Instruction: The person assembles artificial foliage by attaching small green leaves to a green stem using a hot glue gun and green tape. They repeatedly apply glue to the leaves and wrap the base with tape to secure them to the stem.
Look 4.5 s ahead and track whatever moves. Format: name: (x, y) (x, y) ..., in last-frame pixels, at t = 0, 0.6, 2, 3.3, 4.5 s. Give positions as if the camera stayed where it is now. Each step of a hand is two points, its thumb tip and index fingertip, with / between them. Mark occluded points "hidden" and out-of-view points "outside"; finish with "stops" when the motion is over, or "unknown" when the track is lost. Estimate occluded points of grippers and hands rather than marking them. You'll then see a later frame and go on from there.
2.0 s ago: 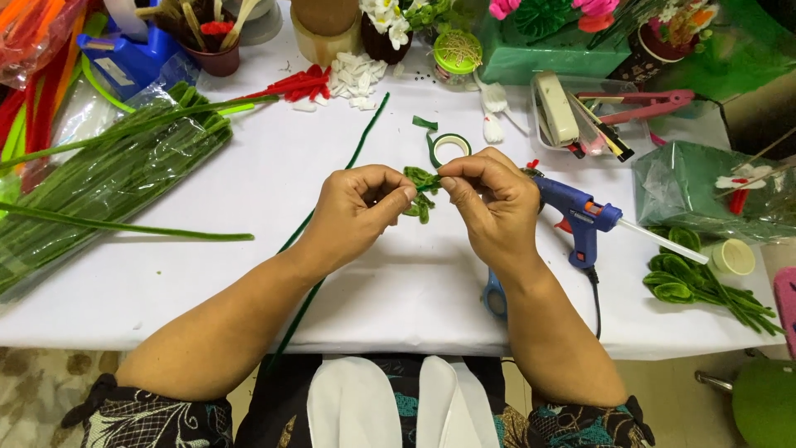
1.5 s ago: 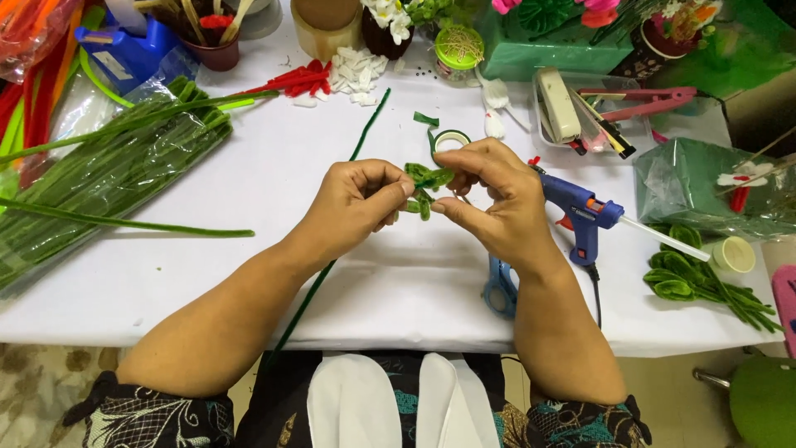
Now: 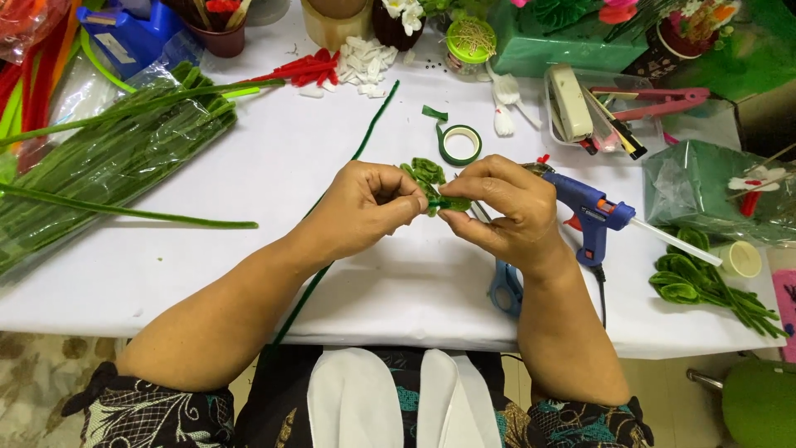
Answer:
green pipe-cleaner stem with leaf tip: (323, 271) (323, 272) (328, 268) (303, 241) (368, 256)
blue hot glue gun: (588, 207) (588, 207) (588, 207) (588, 207) (521, 253)
left hand: (418, 204)/(421, 217) (421, 207)/(418, 223) (419, 205)/(417, 221) (430, 208)/(430, 207) (423, 173)/(427, 177)
right hand: (440, 202)/(442, 191) (437, 202)/(440, 198) (441, 200)/(445, 195) (642, 290)/(649, 291) (500, 268)/(509, 256)

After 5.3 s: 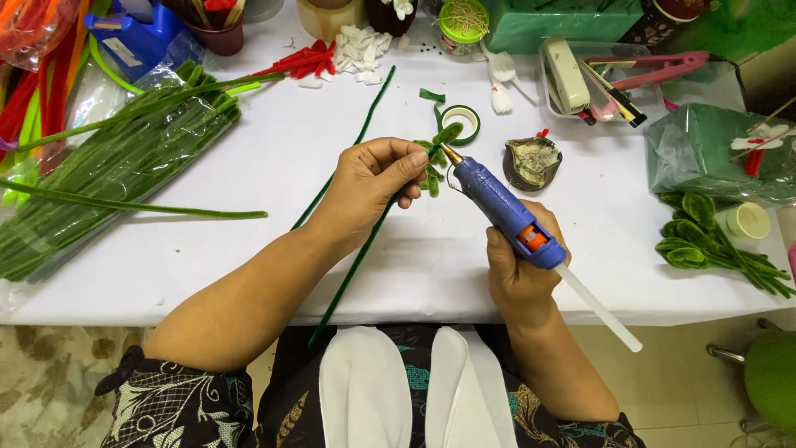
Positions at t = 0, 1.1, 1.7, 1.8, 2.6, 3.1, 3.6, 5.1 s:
green pipe-cleaner stem with leaf tip: (372, 236) (369, 219) (349, 199) (347, 196) (291, 171) (324, 182) (346, 188) (323, 176)
blue hot glue gun: (502, 209) (588, 167) stops
roll of green floral tape: (459, 124) (459, 124) (459, 124) (459, 124) (459, 124) (446, 122) (386, 106) (358, 163)
left hand: (424, 155)/(430, 159) (410, 143)/(415, 142) (371, 102)/(375, 99) (368, 99)/(373, 95) (266, 42)/(275, 52) (330, 71)/(334, 86) (334, 74)/(345, 78) (299, 51)/(311, 75)
right hand: (497, 225)/(511, 210) (576, 185)/(598, 165) (576, 200)/(598, 193) (587, 216)/(621, 194) (477, 97)/(455, 94) (453, 143)/(454, 135) (398, 133)/(385, 121) (373, 132)/(365, 116)

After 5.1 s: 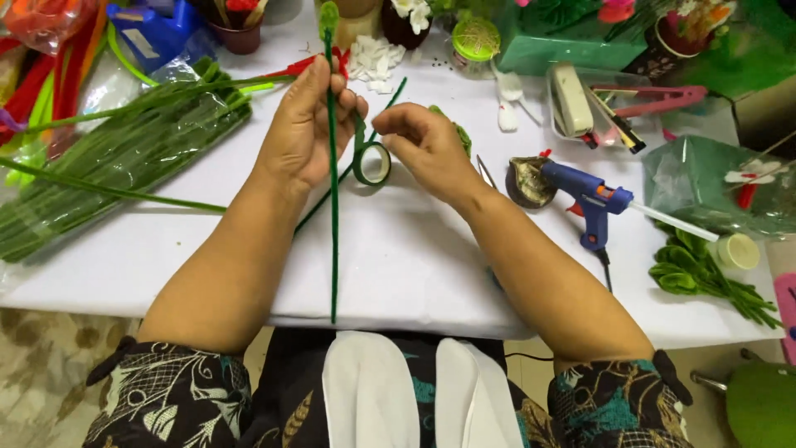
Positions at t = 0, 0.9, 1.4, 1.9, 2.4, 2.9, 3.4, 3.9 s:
green pipe-cleaner stem with leaf tip: (335, 174) (333, 167) (333, 170) (352, 194) (365, 212) (367, 222) stops
roll of green floral tape: (371, 164) (393, 195) (374, 198) (454, 185) (468, 187) stops
left hand: (322, 50)/(331, 74) (319, 50)/(327, 74) (315, 62)/(334, 70) (376, 95)/(385, 96) (407, 123)/(410, 123) (413, 124)/(418, 133) (418, 134)/(424, 142) (421, 138)/(427, 146)
right hand: (385, 135)/(379, 118) (384, 148)/(372, 159) (373, 145)/(370, 149) (434, 128)/(429, 118) (440, 134)/(445, 124) stops

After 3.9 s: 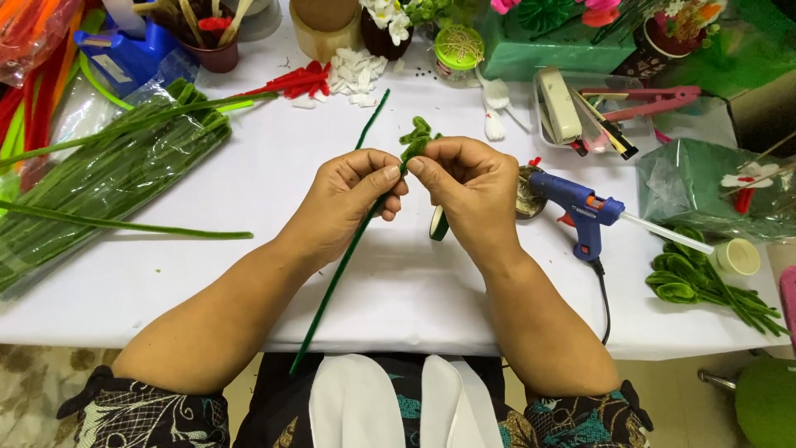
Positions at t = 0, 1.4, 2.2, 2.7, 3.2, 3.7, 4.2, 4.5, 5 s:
right hand: (411, 159)/(421, 157) (410, 164)/(416, 169) (407, 168)/(412, 170) (406, 164)/(409, 168) (402, 172)/(404, 167) (402, 177)/(405, 176) (405, 173)/(410, 174) (401, 172)/(412, 163) (404, 168)/(407, 163)

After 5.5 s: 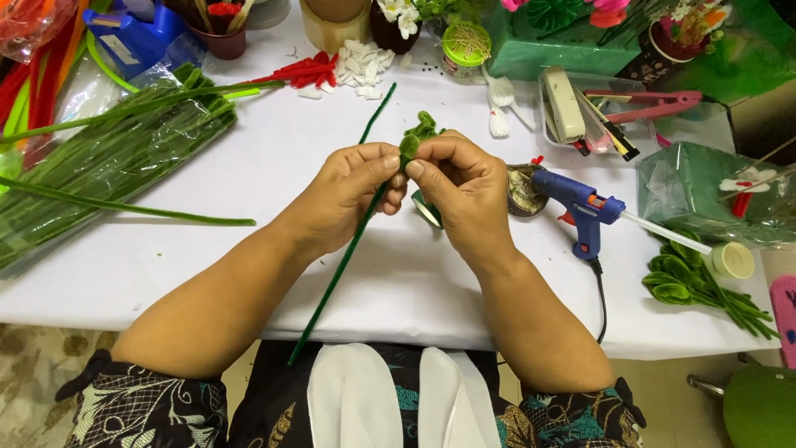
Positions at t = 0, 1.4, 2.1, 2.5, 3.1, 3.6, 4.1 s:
green pipe-cleaner stem with leaf tip: (350, 249) (353, 256) (378, 258) (375, 258) (375, 259) (366, 252) (359, 250)
roll of green floral tape: (428, 209) (421, 228) (421, 228) (437, 190) (422, 232) (427, 194) (424, 226)
left hand: (402, 158)/(409, 169) (398, 164)/(399, 157) (399, 176)/(403, 170) (406, 170)/(395, 162) (396, 164)/(398, 167) (404, 164)/(392, 156) (392, 155)/(394, 158)
right hand: (409, 163)/(413, 161) (400, 166)/(404, 174) (395, 182)/(398, 188) (402, 164)/(409, 170) (401, 175)/(402, 181) (402, 163)/(400, 169) (400, 167)/(398, 171)

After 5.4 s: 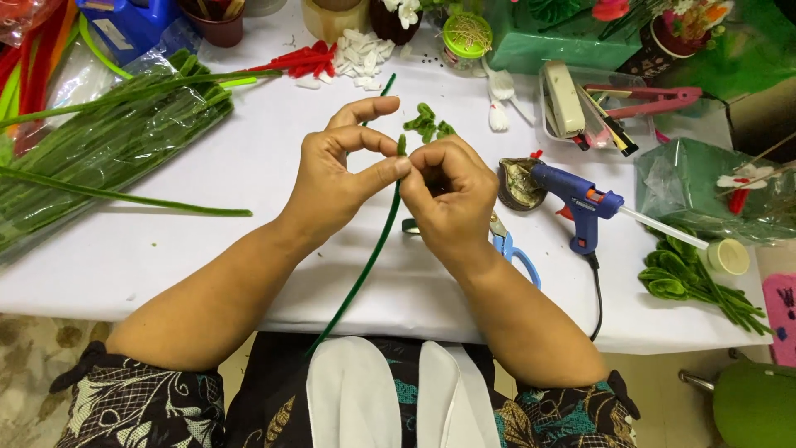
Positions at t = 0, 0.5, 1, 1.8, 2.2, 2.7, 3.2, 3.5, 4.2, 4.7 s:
green pipe-cleaner stem with leaf tip: (377, 249) (379, 250) (370, 244) (380, 242) (368, 239) (371, 243) (367, 239) (374, 240) (367, 234) (376, 236)
roll of green floral tape: (413, 227) (409, 244) (406, 225) (403, 234) (402, 232) (405, 227) (405, 234) (405, 225) (406, 222) (406, 231)
left hand: (408, 163)/(399, 157) (400, 159)/(401, 166) (402, 150)/(404, 152) (405, 154)/(407, 153) (400, 148)/(408, 154) (399, 149)/(405, 155) (399, 148)/(402, 156) (404, 160)/(406, 160) stops

